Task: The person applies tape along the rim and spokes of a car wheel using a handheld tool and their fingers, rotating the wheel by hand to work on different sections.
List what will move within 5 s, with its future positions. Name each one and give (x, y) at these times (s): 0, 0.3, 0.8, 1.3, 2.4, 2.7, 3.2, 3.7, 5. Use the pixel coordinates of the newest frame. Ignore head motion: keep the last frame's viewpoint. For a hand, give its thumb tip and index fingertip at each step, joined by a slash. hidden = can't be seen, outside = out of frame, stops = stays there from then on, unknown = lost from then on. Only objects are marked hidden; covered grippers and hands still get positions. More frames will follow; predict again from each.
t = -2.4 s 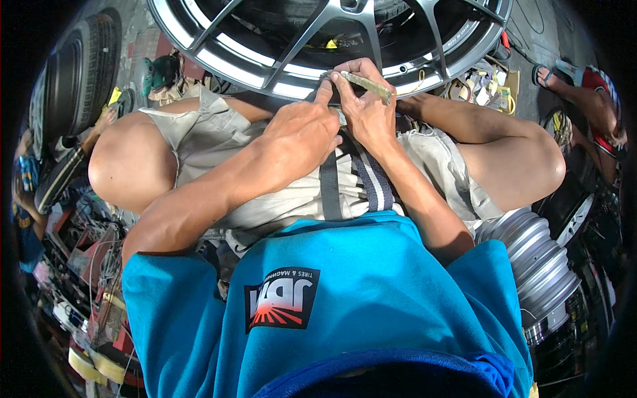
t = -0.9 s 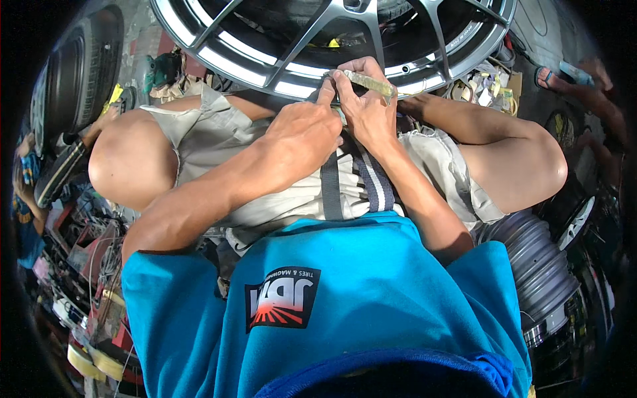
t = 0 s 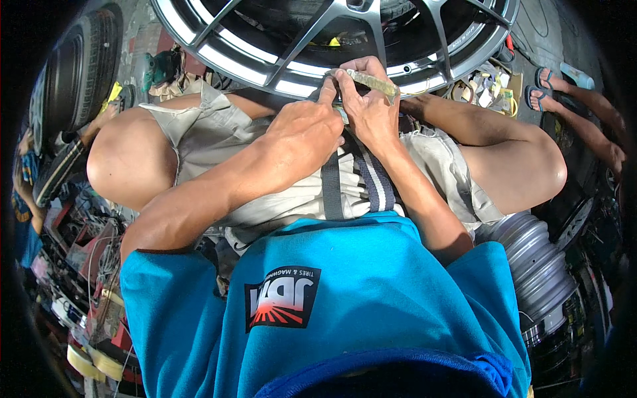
left hand: (334, 141)/(319, 126) (326, 132)/(315, 114) (326, 133)/(312, 115) (327, 133)/(312, 118) (345, 148)/(333, 128) (347, 148)/(332, 129) (345, 149)/(327, 131) (346, 151)/(326, 134) (344, 151)/(324, 136)

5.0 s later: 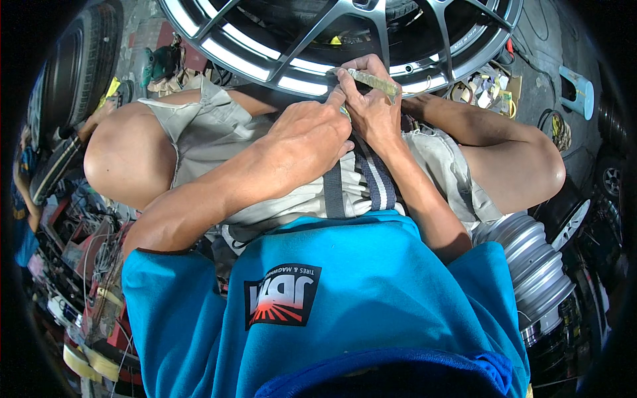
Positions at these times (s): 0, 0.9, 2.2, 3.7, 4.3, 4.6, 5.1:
craft knife with tape-wrapped handle: (371, 81) (371, 82) (410, 91) (374, 83) stops
left hand: (345, 149)/(325, 133) (346, 148)/(328, 132) (342, 131)/(326, 115) (345, 137)/(327, 126) (342, 138)/(329, 122) stops
right hand: (344, 72)/(349, 71) (339, 74)/(347, 69) (378, 71)/(379, 71) (346, 74)/(353, 73) stops

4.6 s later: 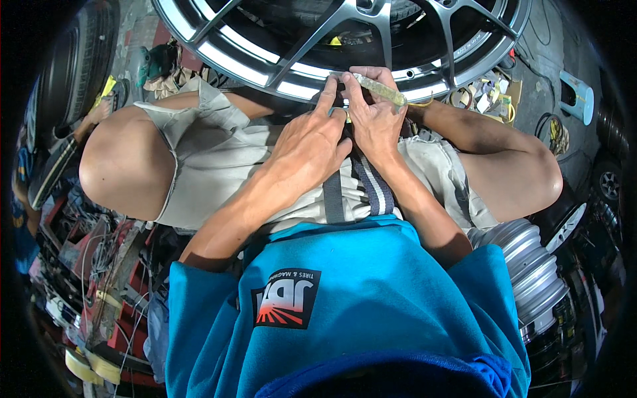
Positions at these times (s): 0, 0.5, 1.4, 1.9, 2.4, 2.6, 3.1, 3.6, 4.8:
craft knife with tape-wrapped handle: (377, 88) (378, 89) (379, 89) (377, 88) (378, 89) (378, 89) (377, 89) (394, 97) (377, 97)
left hand: (343, 144)/(330, 123) (342, 144)/(330, 127) (342, 144)/(332, 124) (342, 144)/(331, 122) (342, 143)/(331, 123) (343, 142)/(331, 123) (344, 143)/(331, 123) (341, 128)/(330, 113) (339, 133)/(322, 126)
right hand: (348, 77)/(352, 78) (348, 78)/(353, 77) (348, 78)/(353, 79) (347, 78)/(352, 77) (348, 78)/(353, 77) (347, 77)/(352, 77) (347, 77)/(350, 77) (362, 80)/(365, 77) (349, 83)/(357, 81)

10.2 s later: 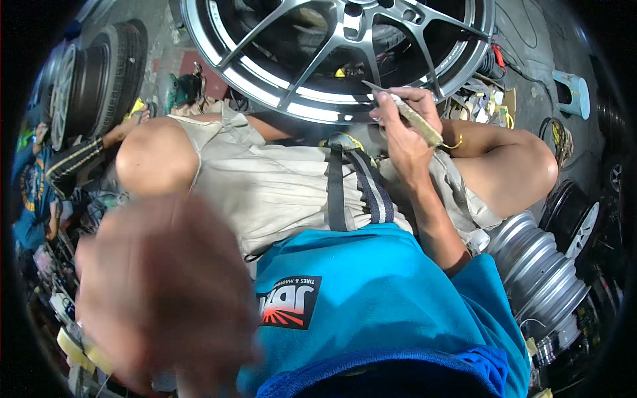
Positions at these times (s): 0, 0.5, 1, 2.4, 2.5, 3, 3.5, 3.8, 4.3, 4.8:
craft knife with tape-wrapped handle: (410, 115) (434, 115) (438, 121) (398, 128) (390, 128) (372, 120) (373, 118) (374, 117) (377, 112) (378, 112)
left hand: (221, 346)/(217, 290) outside outside (359, 160)/(345, 149) (361, 160)/(346, 149) (349, 154)/(340, 141) (350, 157)/(339, 146) (351, 158)/(340, 147) stops
right hand: (380, 96)/(388, 93) (412, 91)/(417, 89) (413, 93)/(420, 89) (371, 113)/(378, 107) (365, 112)/(371, 107) (351, 108)/(359, 103) (353, 108)/(359, 102) (353, 106)/(358, 101) stops

